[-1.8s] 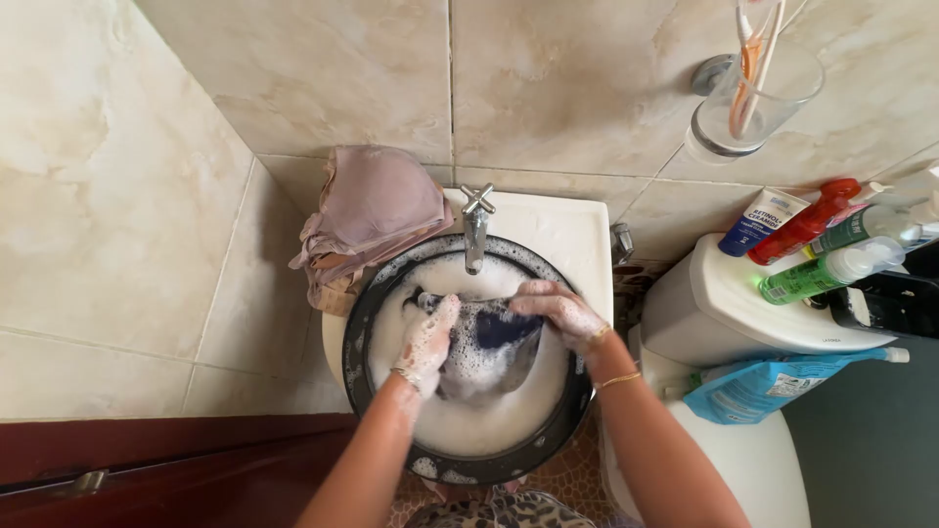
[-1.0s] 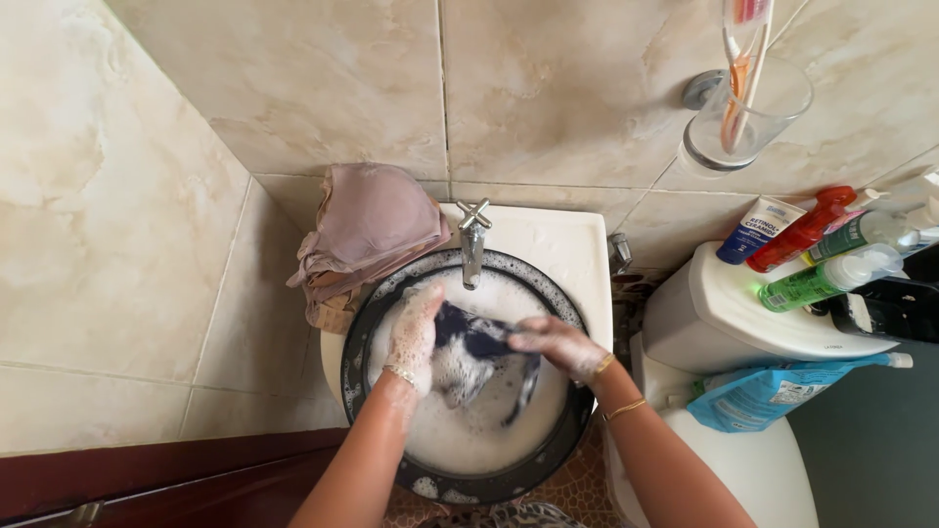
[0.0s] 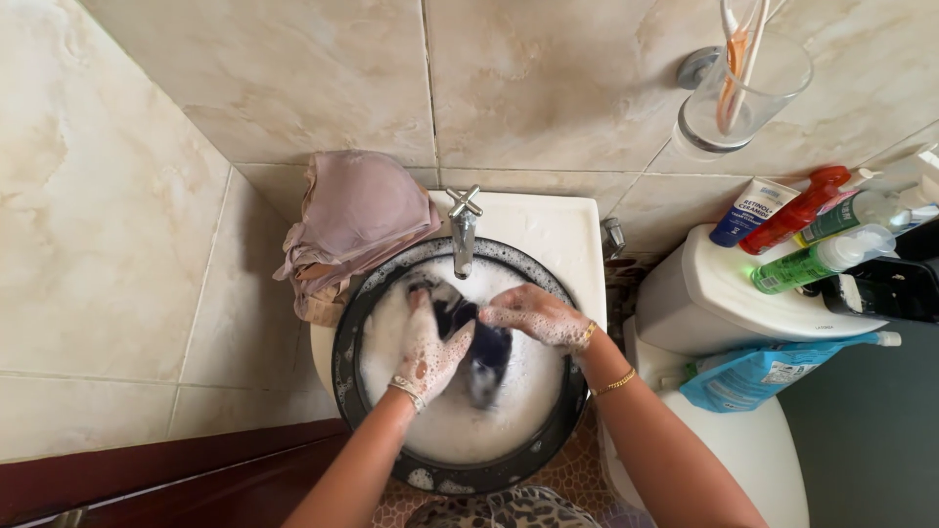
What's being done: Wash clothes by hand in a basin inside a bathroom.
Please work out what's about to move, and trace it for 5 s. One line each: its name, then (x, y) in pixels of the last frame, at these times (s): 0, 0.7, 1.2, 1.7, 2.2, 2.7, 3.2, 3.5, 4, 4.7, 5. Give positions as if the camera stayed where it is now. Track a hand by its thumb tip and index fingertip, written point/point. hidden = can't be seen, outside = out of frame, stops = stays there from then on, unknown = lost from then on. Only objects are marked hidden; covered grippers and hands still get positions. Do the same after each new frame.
dark navy bra: (472, 334) (479, 328) (475, 356) (478, 325) (487, 369) (482, 341) (488, 383) (482, 364) (458, 355) (480, 285) (490, 301)
left hand: (465, 330)/(437, 301) (441, 314)/(446, 312) (477, 319)/(493, 333) (422, 289)/(432, 295) (468, 294)/(486, 325) (469, 309)/(467, 319) (464, 304)/(458, 314) (487, 305)/(487, 322) (431, 352)/(412, 351) (483, 314)/(470, 257) (495, 318)/(485, 286)
right hand: (484, 318)/(504, 332) (514, 322)/(510, 299) (460, 335)/(468, 328) (521, 278)/(501, 278) (472, 285)/(483, 293) (499, 314)/(499, 315) (481, 283)/(484, 305) (496, 270)/(502, 284) (459, 404)/(457, 326) (500, 307)/(497, 294) (470, 341)/(463, 277)

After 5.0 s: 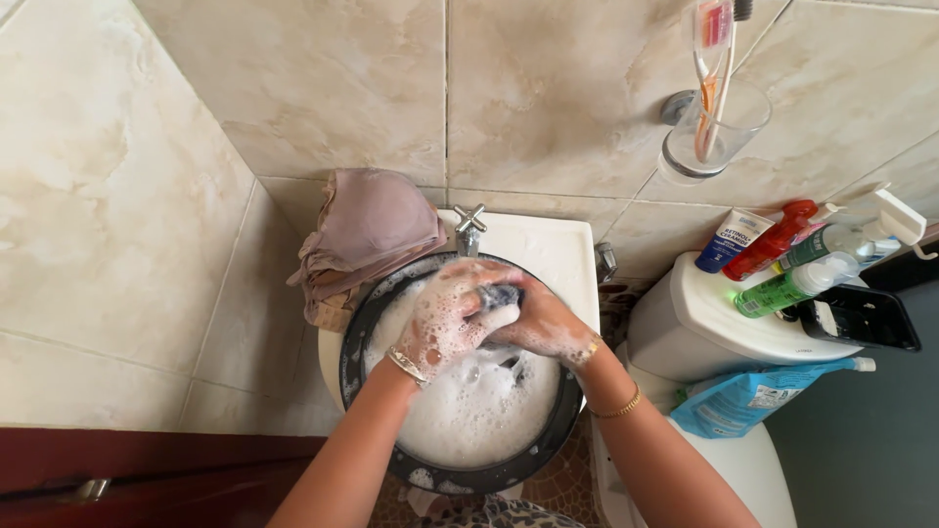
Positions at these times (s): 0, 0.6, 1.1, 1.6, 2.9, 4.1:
dark navy bra: (496, 301) (492, 306) (485, 300) (468, 284) (503, 312) (414, 203)
left hand: (501, 315)/(492, 287) (500, 305)/(509, 289) (472, 269)/(493, 270) (408, 227)/(440, 230) (518, 333)/(514, 313) (387, 187)/(412, 148)
right hand: (477, 337)/(471, 280) (464, 327)/(472, 301) (460, 328)/(459, 318) (486, 328)/(485, 324) (506, 292)/(482, 301) (446, 235)/(483, 176)

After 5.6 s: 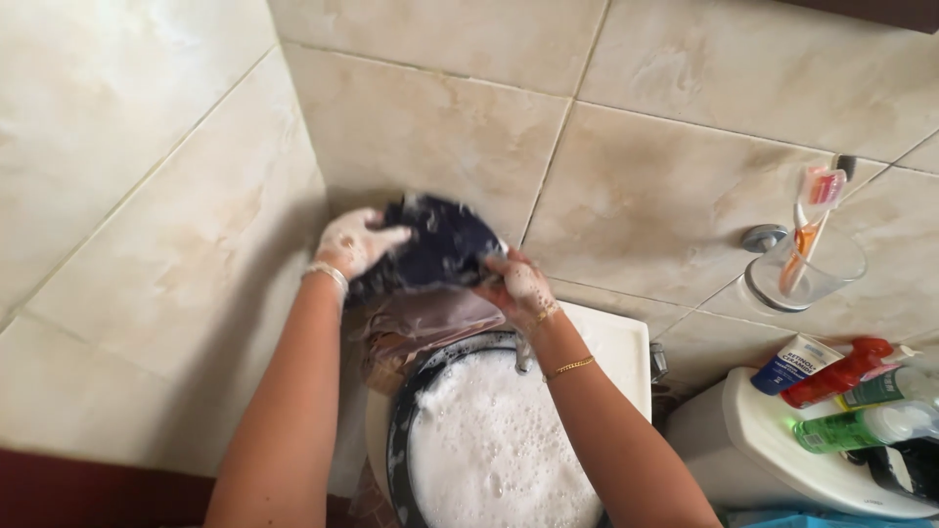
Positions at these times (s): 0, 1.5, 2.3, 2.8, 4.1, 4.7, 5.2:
dark navy bra: (431, 246) (448, 272) (520, 482) (516, 523) (522, 407) (513, 413) (520, 426)
bundle of mauve and beige bras: (425, 315) (455, 334) (503, 417) (495, 418) (460, 378) stops
left hand: (407, 231)/(378, 216) (446, 294)/(416, 266) (517, 502)/(489, 429) outside/(514, 412) (515, 389)/(485, 338) (521, 479)/(504, 381) (522, 497)/(498, 381)
right hand: (491, 258)/(489, 249) (475, 291)/(475, 261) (553, 515)/(548, 399) (554, 486)/(511, 419) (554, 405)/(553, 363) (504, 414)/(518, 388) (525, 427)/(528, 391)

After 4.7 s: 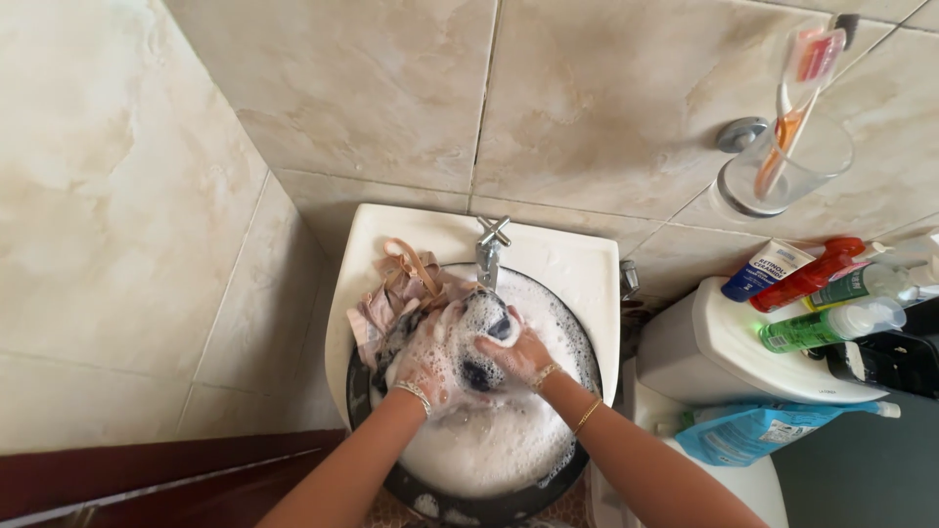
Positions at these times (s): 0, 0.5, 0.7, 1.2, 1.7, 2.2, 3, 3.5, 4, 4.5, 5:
dark navy bra: (481, 340) (486, 354) (486, 361) (467, 351) (483, 342) (479, 345) (496, 314) hidden hidden hidden hidden
bundle of mauve and beige bras: (418, 311) (420, 314) (414, 318) (433, 341) (432, 330) (454, 356) (479, 353) (480, 357) (489, 350) (486, 358) (486, 363)
left hand: (490, 404)/(468, 310) (490, 423)/(460, 311) (483, 421)/(463, 314) (469, 440)/(468, 337) (470, 369)/(468, 320) (465, 375)/(466, 324) (516, 394)/(496, 319) (466, 384)/(463, 318) (499, 393)/(472, 312) (455, 363)/(453, 344) (474, 379)/(485, 311)
right hand: (473, 342)/(488, 314) (491, 355)/(495, 318) (497, 355)/(496, 332) (480, 432)/(486, 339) (484, 387)/(501, 313) (521, 362)/(514, 322) (545, 320)/(517, 338) (531, 357)/(533, 329) (504, 377)/(548, 290) (529, 334)/(545, 316) (525, 372)/(516, 346)

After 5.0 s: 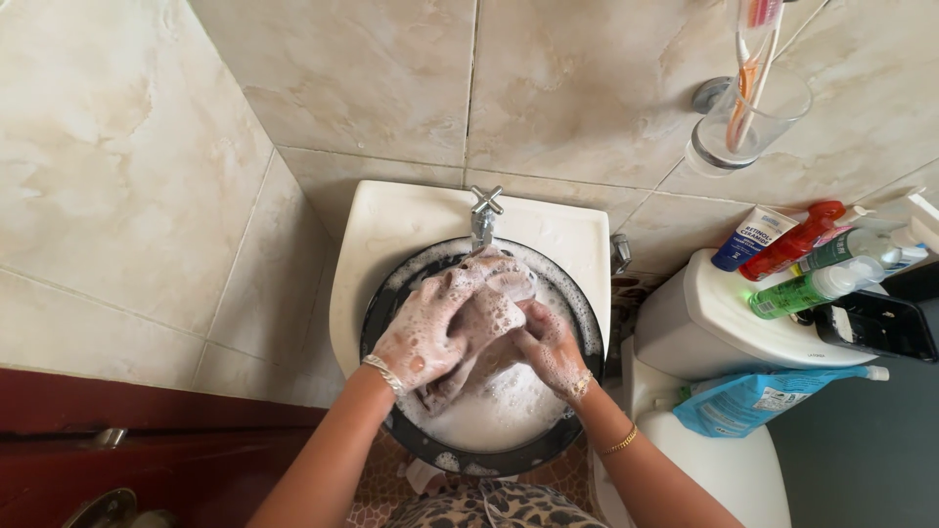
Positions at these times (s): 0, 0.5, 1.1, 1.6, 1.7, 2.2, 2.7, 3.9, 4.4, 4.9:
dark navy bra: hidden hidden hidden hidden hidden hidden hidden (513, 287) (503, 282) (495, 295)
bundle of mauve and beige bras: (477, 323) (479, 331) (487, 317) (482, 314) (479, 312) (488, 306) (466, 309) (478, 342) (482, 348) (479, 357)
left hand: (464, 334)/(474, 272) (440, 302)/(452, 281) (473, 350)/(468, 290) (442, 306)/(453, 276) (434, 287)/(441, 263) (441, 286)/(458, 257) (461, 308)/(466, 287) (476, 333)/(439, 263) (481, 343)/(462, 287) (486, 368)/(490, 310)
right hand: (514, 333)/(506, 310) (542, 319)/(525, 318) (541, 310)/(548, 284) (545, 318)/(539, 299) (546, 325)/(532, 303) (538, 302)/(536, 267) (479, 347)/(476, 320) (498, 292)/(497, 274) (515, 296)/(504, 277) (504, 300)/(491, 293)

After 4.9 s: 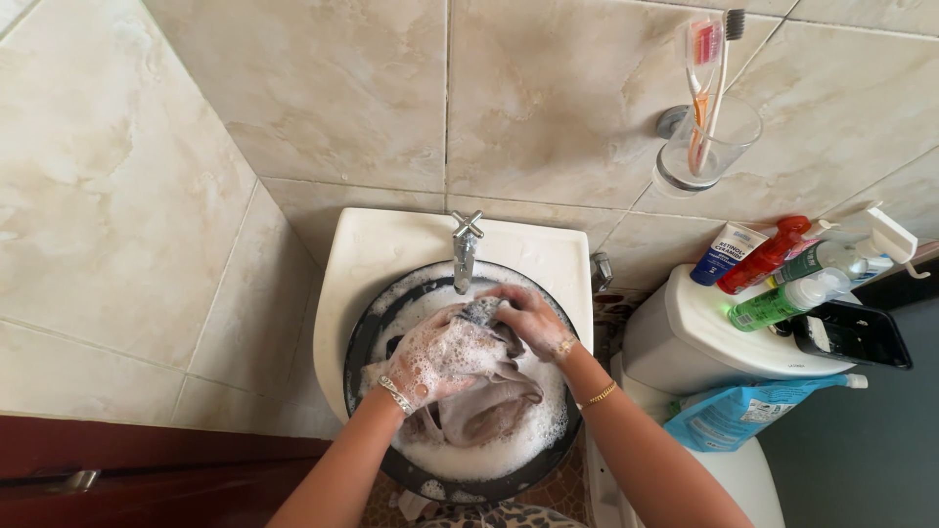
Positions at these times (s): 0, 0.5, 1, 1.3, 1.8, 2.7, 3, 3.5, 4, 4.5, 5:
dark navy bra: (484, 312) (446, 231) (447, 214) hidden hidden (501, 261) (480, 220) hidden hidden hidden hidden
bundle of mauve and beige bras: (469, 374) (461, 298) (475, 299) (459, 302) (450, 292) (465, 324) (447, 285) (344, 188) (378, 208) (369, 223) (375, 218)
left hand: (476, 385)/(480, 327) (459, 317)/(441, 259) (449, 298)/(431, 263) (388, 306)/(410, 286) (414, 304)/(416, 274) (440, 312)/(460, 299) (390, 273)/(432, 268) (293, 187)/(315, 196) (387, 216)/(309, 194) (421, 238)/(402, 196) (386, 241)/(360, 198)
right hand: (493, 317)/(481, 310) (524, 343)/(486, 360) (533, 296)/(476, 282) (552, 277)/(471, 261) (525, 265)/(477, 244) (489, 331)/(483, 317) (493, 291)/(482, 278) (385, 148)/(372, 160) (417, 206)/(413, 197) (502, 291)/(488, 288) (572, 360)/(593, 350)

